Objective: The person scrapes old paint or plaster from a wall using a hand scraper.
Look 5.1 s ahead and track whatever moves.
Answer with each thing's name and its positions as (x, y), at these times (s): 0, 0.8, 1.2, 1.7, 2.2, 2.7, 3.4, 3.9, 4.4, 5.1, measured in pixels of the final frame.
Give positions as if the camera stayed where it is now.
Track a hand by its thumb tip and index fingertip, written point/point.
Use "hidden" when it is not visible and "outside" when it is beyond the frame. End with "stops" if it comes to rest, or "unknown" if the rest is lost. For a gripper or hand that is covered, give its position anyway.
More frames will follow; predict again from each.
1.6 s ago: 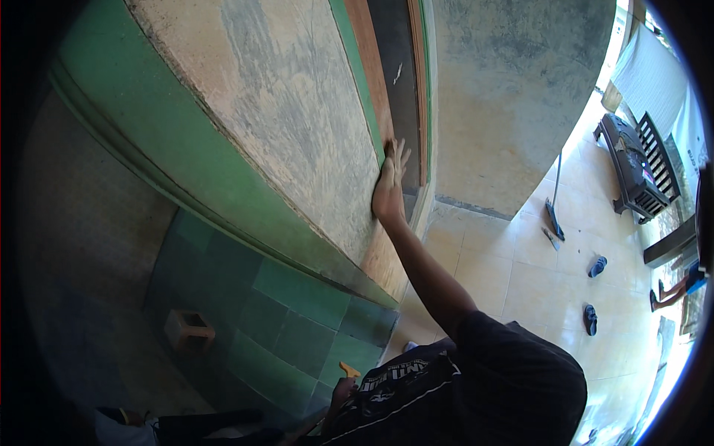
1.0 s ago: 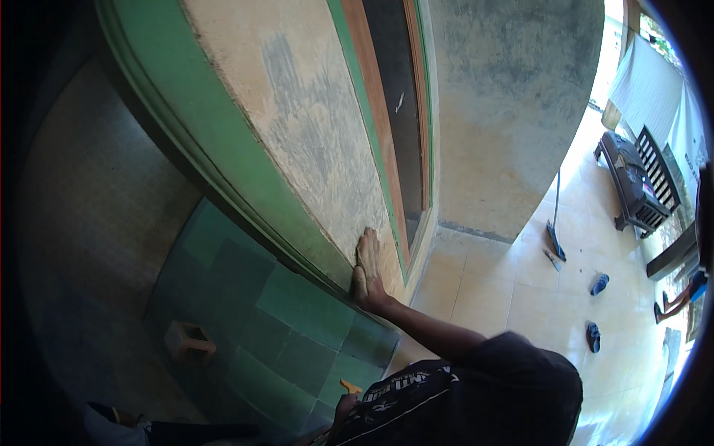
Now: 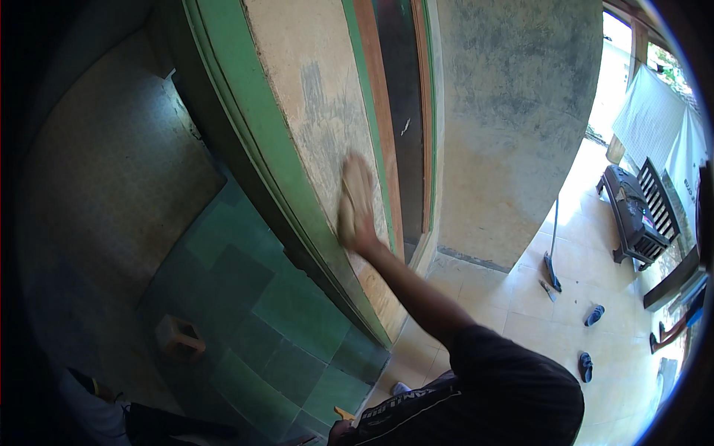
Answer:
yellow hand scraper: (345, 416) (355, 416) (353, 426) (347, 420) (385, 423) (402, 373) (367, 293) (300, 197) (295, 181) (285, 165)
small folded piece of sandpaper: hidden hidden hidden hidden hidden hidden (442, 255) (366, 188) (343, 175) (340, 166)
left hand: (347, 418)/(348, 422) (356, 421)/(357, 425) (361, 435)/(364, 439) (356, 427)/(357, 430) (395, 426)/(395, 430) (414, 378)/(413, 381) (382, 309)/(377, 292) (330, 225)/(329, 209) (322, 195)/(333, 193) (321, 179)/(329, 182)
right hand: (343, 195)/(348, 160) (373, 172)/(386, 145) (362, 244)/(369, 217) (378, 324)/(371, 311) (518, 362)/(520, 353) (502, 343)/(506, 347) (429, 254)/(432, 254) (335, 192)/(314, 153) (318, 167)/(305, 148) (314, 155)/(299, 136)

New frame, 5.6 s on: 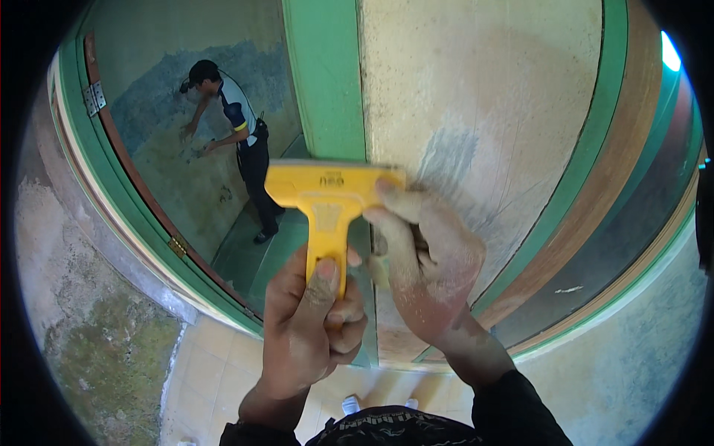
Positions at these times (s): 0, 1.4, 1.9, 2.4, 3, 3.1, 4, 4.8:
yellow hand scraper: (329, 212) (329, 196) (362, 358) (355, 356) (337, 329) (315, 276) outside outside
small folded piece of sandpaper: (379, 270) (375, 258) (389, 386) (378, 395) (390, 382) (461, 324) hidden hidden
left hand: (328, 266)/(353, 269) (325, 244)/(355, 249) (347, 376)/(351, 375) (326, 353)/(331, 353) (344, 341)/(343, 310) (340, 307)/(334, 261) outside outside
right hand: (378, 231)/(382, 199) (382, 207)/(382, 191) (387, 355)/(388, 352) (376, 365)/(380, 363) (372, 356)/(380, 342) (398, 327)/(416, 275) outside outside

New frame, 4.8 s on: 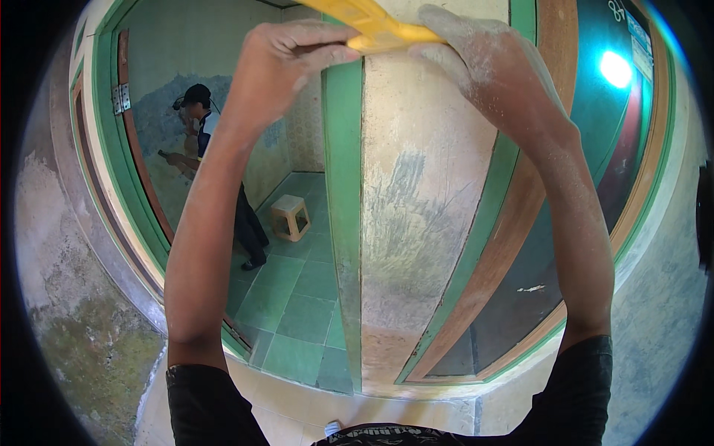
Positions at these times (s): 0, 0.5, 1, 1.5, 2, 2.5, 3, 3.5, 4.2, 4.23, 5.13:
yellow hand scraper: (371, 21) (378, 6) (376, 18) (408, 22) (368, 20) (354, 22) (391, 22) (414, 23) (498, 47) (505, 50) (423, 396)
small folded piece of sandpaper: hidden hidden hidden (492, 118) hidden hidden hidden (507, 116) (564, 140) (570, 143) hidden
left hand: (348, 57)/(353, 37) (349, 35)/(352, 21) (354, 53)/(357, 37) (367, 52)/(374, 38) (355, 47)/(358, 33) (343, 51)/(344, 36) (354, 48)/(358, 34) (379, 49)/(383, 36) (461, 65)/(457, 48) (468, 67)/(463, 50) (426, 402)/(430, 385)
right hand: (437, 43)/(425, 15) (432, 30)/(419, 4) (431, 58)/(432, 24) (453, 59)/(448, 29) (450, 40)/(424, 13) (439, 45)/(413, 24) (456, 46)/(431, 22) (494, 68)/(475, 50) (538, 79)/(530, 63) (542, 83)/(535, 67) (453, 401)/(445, 399)

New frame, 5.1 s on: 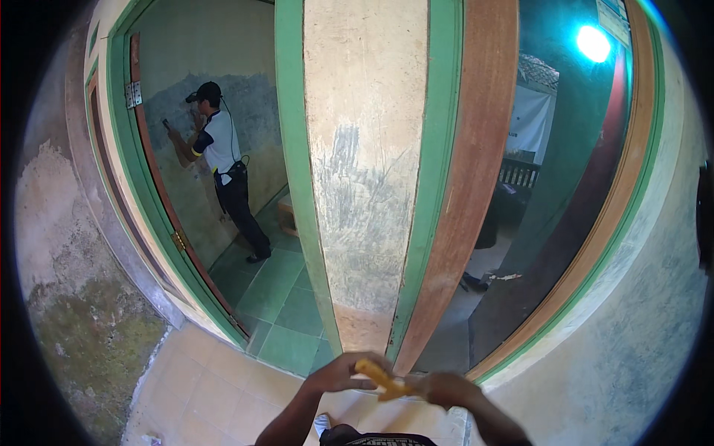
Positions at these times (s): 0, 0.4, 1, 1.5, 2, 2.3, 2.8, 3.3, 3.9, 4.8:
yellow hand scraper: (383, 381) (360, 412) (308, 325) (310, 234) (291, 203) (289, 194) (285, 194) (287, 191) (285, 193) (285, 175)
small folded piece of sandpaper: hidden hidden (330, 357) (323, 280) (313, 245) (310, 238) (306, 239) (309, 240) (305, 239) (306, 225)
left hand: (381, 386)/(389, 370) (345, 407)/(349, 404) (300, 338)/(317, 341) (293, 246)/(322, 245) (279, 217)/(304, 217) (279, 207)/(301, 211) (279, 204)/(296, 210) (279, 201)/(297, 208) (278, 204)/(295, 210) (279, 183)/(295, 192)
right hand: (416, 391)/(410, 390) (373, 411)/(376, 408) (335, 328)/(345, 315) (338, 237)/(336, 235) (317, 210)/(317, 210) (315, 203)/(314, 203) (312, 203)/(309, 200) (312, 200)/(310, 199) (309, 195)/(305, 206) (311, 173)/(308, 195)

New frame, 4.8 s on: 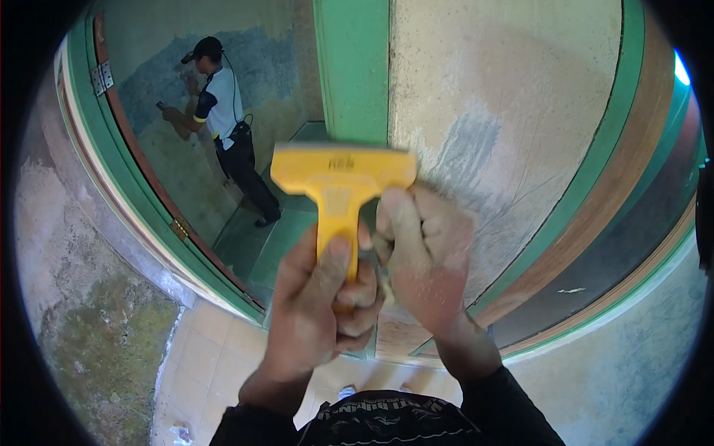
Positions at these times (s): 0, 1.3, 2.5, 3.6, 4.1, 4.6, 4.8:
yellow hand scraper: (339, 198) (336, 173) (336, 155) (358, 234) (367, 212) (369, 201) (364, 212)
small folded piece of sandpaper: (387, 290) hidden hidden (397, 302) (409, 295) (409, 288) (404, 292)
left hand: (335, 227)/(367, 237) (333, 211)/(368, 217) (337, 180)/(371, 196) (359, 258)/(384, 270) (366, 241)/(392, 256) (364, 234)/(389, 246) (363, 236)/(388, 251)
right hand: (387, 192)/(381, 229) (393, 167)/(381, 199) (401, 138)/(386, 175) (408, 224)/(399, 244) (419, 203)/(414, 237) (414, 203)/(409, 235) (410, 207)/(406, 239)

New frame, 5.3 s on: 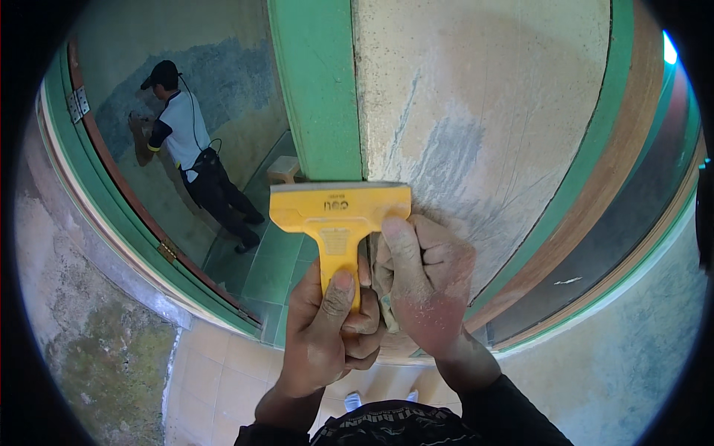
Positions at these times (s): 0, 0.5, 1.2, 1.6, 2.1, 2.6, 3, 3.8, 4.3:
yellow hand scraper: (338, 234) (338, 225) (341, 178) (334, 192) (336, 177) (336, 290) (336, 335) (332, 329) (404, 346)
small folded piece of sandpaper: (387, 311) (391, 310) (393, 274) (390, 281) (382, 306) (378, 319) hidden hidden hidden
left hand: (340, 257)/(368, 269) (339, 252)/(369, 265) (342, 226)/(376, 243) (343, 219)/(377, 238) (344, 212)/(381, 222) (338, 310)/(356, 315) (342, 349)/(354, 350) (336, 348)/(350, 352) (389, 358)/(398, 369)
right hand: (391, 215)/(389, 255) (394, 206)/(390, 245) (401, 174)/(392, 216) (408, 159)/(395, 207) (408, 148)/(394, 191) (396, 282)/(384, 294) (358, 376)/(356, 363) (361, 383)/(367, 374) (394, 364)/(382, 369)

